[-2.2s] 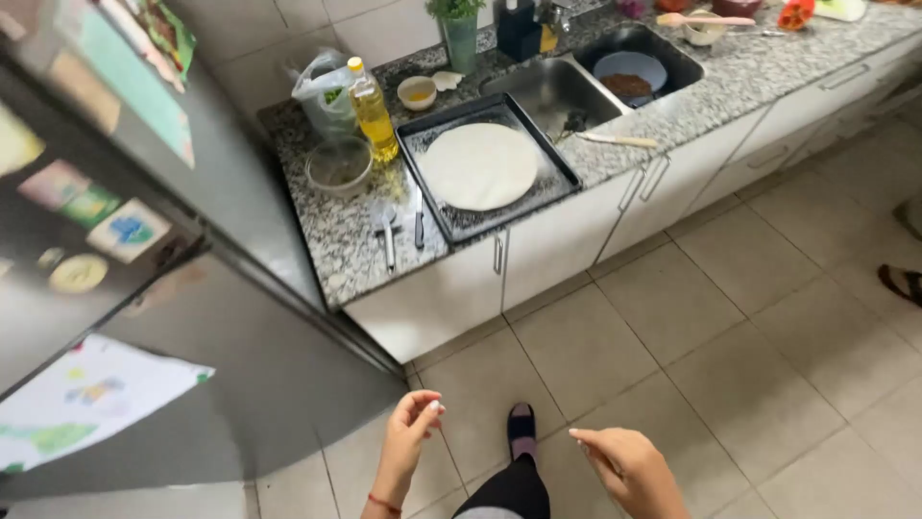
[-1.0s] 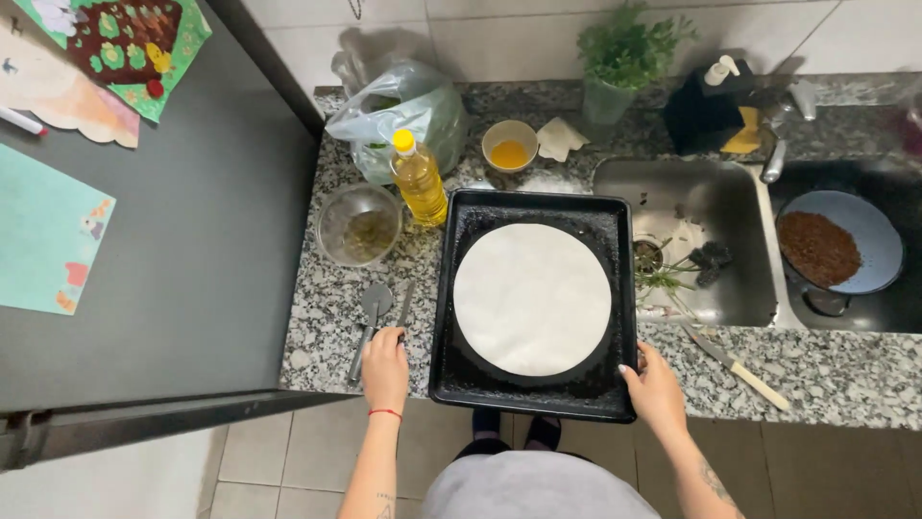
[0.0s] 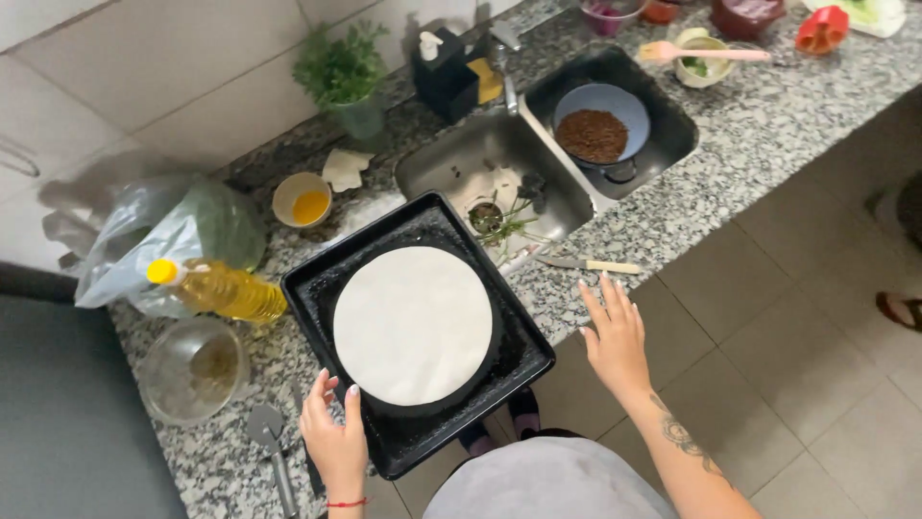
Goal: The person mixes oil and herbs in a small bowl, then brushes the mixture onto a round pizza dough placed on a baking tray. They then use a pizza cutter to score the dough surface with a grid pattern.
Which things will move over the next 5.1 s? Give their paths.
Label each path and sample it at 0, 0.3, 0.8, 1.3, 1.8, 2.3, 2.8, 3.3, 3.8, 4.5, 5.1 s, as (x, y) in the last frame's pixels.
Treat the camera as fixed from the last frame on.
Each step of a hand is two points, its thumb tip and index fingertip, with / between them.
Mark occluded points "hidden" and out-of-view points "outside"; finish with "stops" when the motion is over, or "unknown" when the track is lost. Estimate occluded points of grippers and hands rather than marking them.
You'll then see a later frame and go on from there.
pink pastry brush: (700, 53) (700, 53) (700, 53) (696, 48) (759, 24) (752, 132) (743, 146) (756, 133) stops
left hand: (351, 392)/(324, 373) (400, 352)/(386, 331) (475, 304)/(456, 298) (576, 271)/(560, 263) (609, 242)/(596, 241) (632, 222)/(627, 216) (619, 287)/(615, 278) (609, 264)/(612, 279) (768, 220)/(748, 193) (607, 317)/(572, 290) (617, 307)/(574, 274)
right hand: (588, 328)/(582, 286) (638, 326)/(644, 291) (743, 128)/(736, 117) (713, 49)/(715, 45) (777, 38)/(778, 34) (770, 148)/(767, 142) (757, 149)/(754, 138) (711, 143)/(701, 119) (648, 214)/(615, 227) (694, 251)/(689, 198) (694, 253)/(687, 194)

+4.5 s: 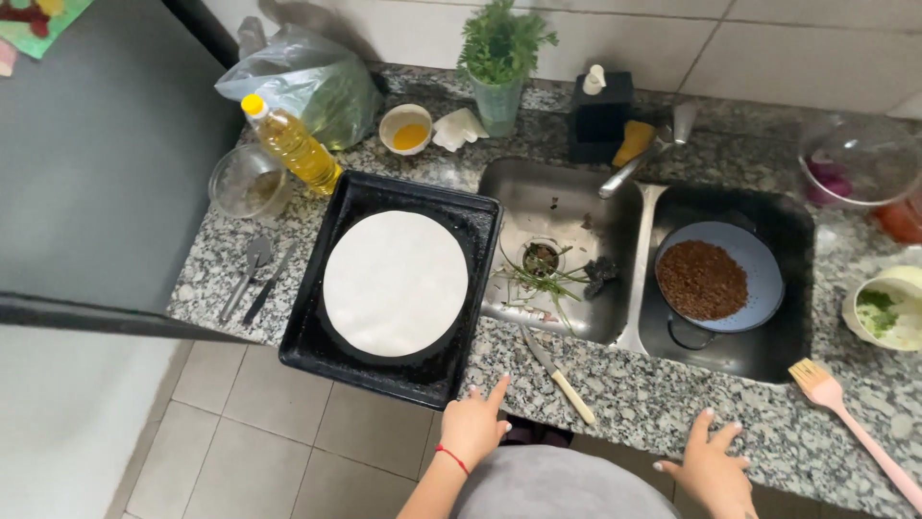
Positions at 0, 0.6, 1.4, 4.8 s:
plastic bottle of yellow oil: (297, 148) (297, 148) (297, 148) (730, 406)
yellow bottle cap: (252, 105) hidden hidden (820, 398)
left hand: (508, 422)/(507, 375) (524, 424)/(524, 366) (525, 423)/(519, 370) (862, 434)/(789, 372)
right hand: (659, 460)/(711, 416) (656, 462)/(707, 410) (665, 461)/(711, 410) (750, 411)/(749, 369)

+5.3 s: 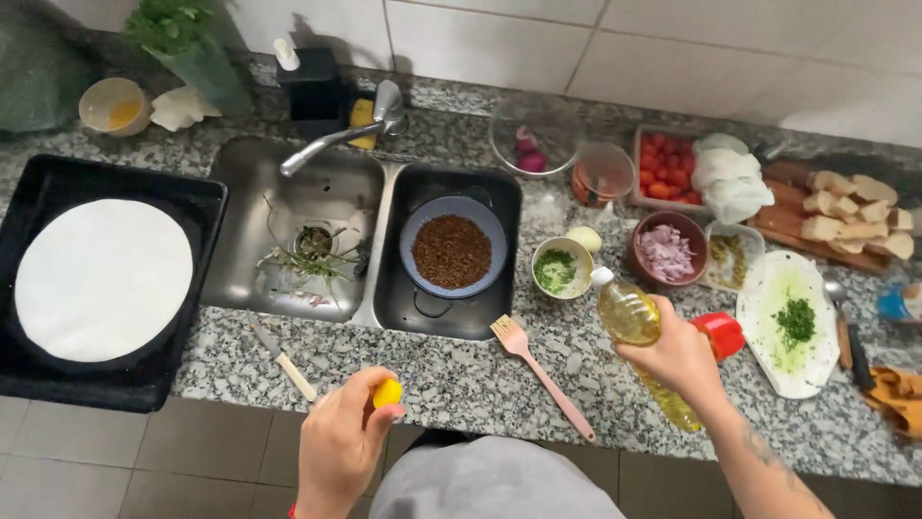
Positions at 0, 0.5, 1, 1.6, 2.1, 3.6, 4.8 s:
pink pastry brush: (543, 376) (543, 376) (543, 376) (543, 376) (543, 376) (552, 374) (208, 296)
plastic bottle of yellow oil: (644, 343) (633, 320) (634, 341) (625, 353) (583, 333) (658, 350) (658, 350)
yellow bottle cap: (388, 392) (375, 413) (382, 406) (414, 394) (577, 289) (727, 358) hidden
small cream bowl of chopped herbs: (562, 268) (562, 268) (562, 268) (562, 268) (562, 268) (515, 257) (228, 310)
left hand: (394, 410)/(387, 383) (377, 428)/(374, 407) (380, 422)/(379, 402) (421, 410)/(419, 391) (595, 309)/(600, 279) (537, 291)/(506, 215) (207, 354)/(139, 272)
right hand: (616, 345)/(644, 302) (599, 328)/(625, 288) (600, 348)/(623, 310) (592, 355)/(631, 310) (562, 351)/(607, 299) (574, 397)/(583, 405) (131, 307)/(132, 302)

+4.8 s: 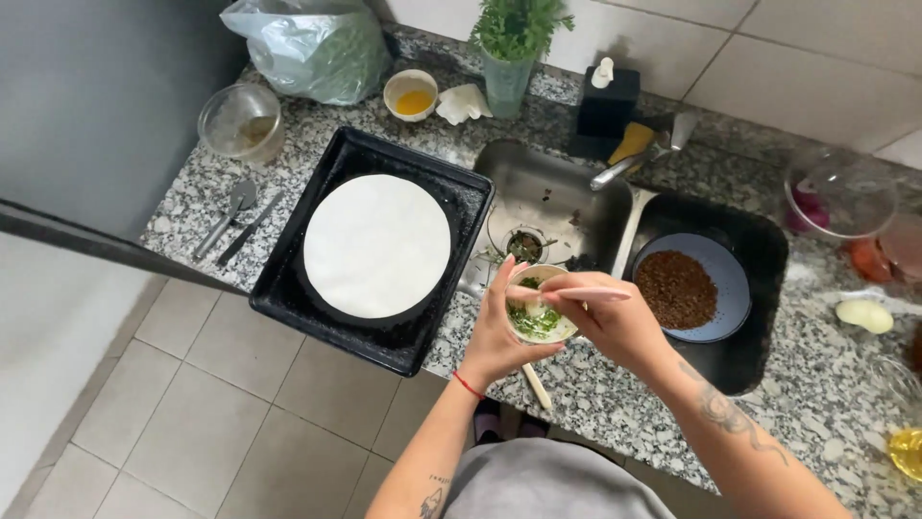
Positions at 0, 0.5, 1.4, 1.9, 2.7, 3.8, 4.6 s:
pink pastry brush: (565, 294) (579, 285) (596, 280) (605, 278) (509, 320) (362, 248) (353, 224)
small cream bowl of chopped herbs: (540, 306) (544, 298) (554, 302) (555, 302) (475, 332) (348, 275) (278, 223)
left hand: (564, 350)/(512, 258) (563, 344)/(514, 249) (575, 350)/(525, 251) (576, 351)/(526, 250) (488, 388)/(427, 295) (330, 315)/(293, 220) (237, 251)/(238, 158)
right hand: (551, 296)/(543, 290) (568, 286)/(581, 298) (586, 275)/(598, 286) (582, 275)/(587, 298) (478, 327)/(495, 343) (305, 236)/(317, 258) (319, 197)/(309, 205)

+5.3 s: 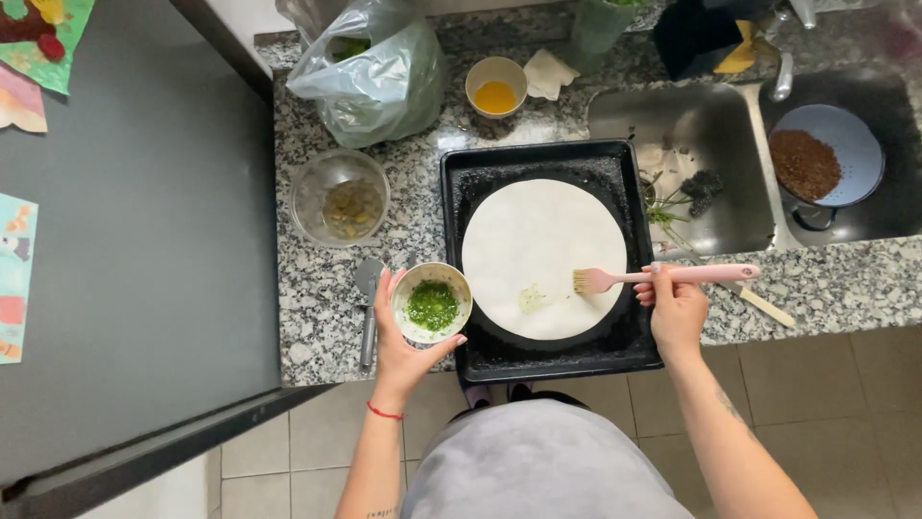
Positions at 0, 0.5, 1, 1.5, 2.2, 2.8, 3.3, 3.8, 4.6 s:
pink pastry brush: (663, 275) (570, 238) (539, 250) (531, 260) (552, 168) (600, 233) (564, 244) (537, 222) (534, 221)
small cream bowl of chopped herbs: (431, 303) (422, 309) (411, 316) (409, 319) (421, 317) (452, 285) (419, 303) stops
left hand: (461, 340)/(379, 267) (454, 346)/(367, 276) (444, 352)/(355, 287) (443, 354)/(352, 291) (455, 355)/(367, 291) (480, 323)/(411, 258) (453, 336)/(367, 277) stops
right hand: (660, 264)/(647, 271) (555, 238)/(553, 236) (528, 251)/(523, 246) (521, 254)/(526, 270) (546, 158)/(535, 172) (601, 216)/(584, 232) (560, 230)/(558, 250) (532, 210)/(528, 221) (533, 209)/(525, 218)

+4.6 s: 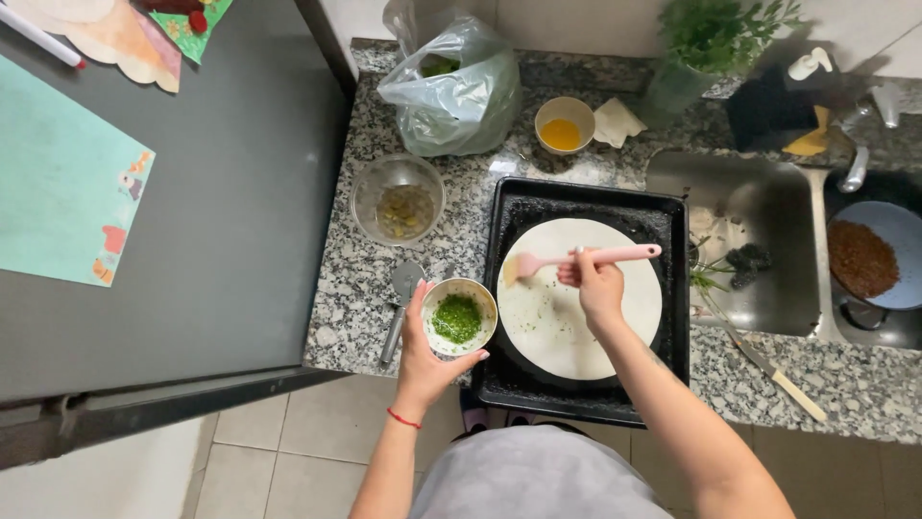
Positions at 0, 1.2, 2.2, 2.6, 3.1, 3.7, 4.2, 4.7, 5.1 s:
pink pastry brush: (579, 259) (593, 290) (644, 246) (624, 226) (640, 222) (618, 320) (606, 373) (611, 398) (591, 344)
small cream bowl of chopped herbs: (458, 317) (534, 305) (475, 309) (473, 310) (472, 312) (479, 313) (468, 319) (469, 322) (490, 320)
left hand: (483, 358)/(417, 280) (550, 352)/(505, 263) (500, 350)/(440, 272) (496, 352)/(435, 275) (498, 356)/(435, 277) (503, 358)/(444, 277) (494, 363)/(433, 281) (492, 366)/(435, 281) (508, 366)/(456, 275)
right hand: (581, 248)/(571, 255) (582, 282)/(579, 296) (648, 232)/(637, 240) (627, 213)/(616, 221) (643, 209)/(633, 218) (605, 319)/(605, 318) (594, 370)/(591, 369) (606, 401)/(605, 395) (591, 333)/(582, 343)

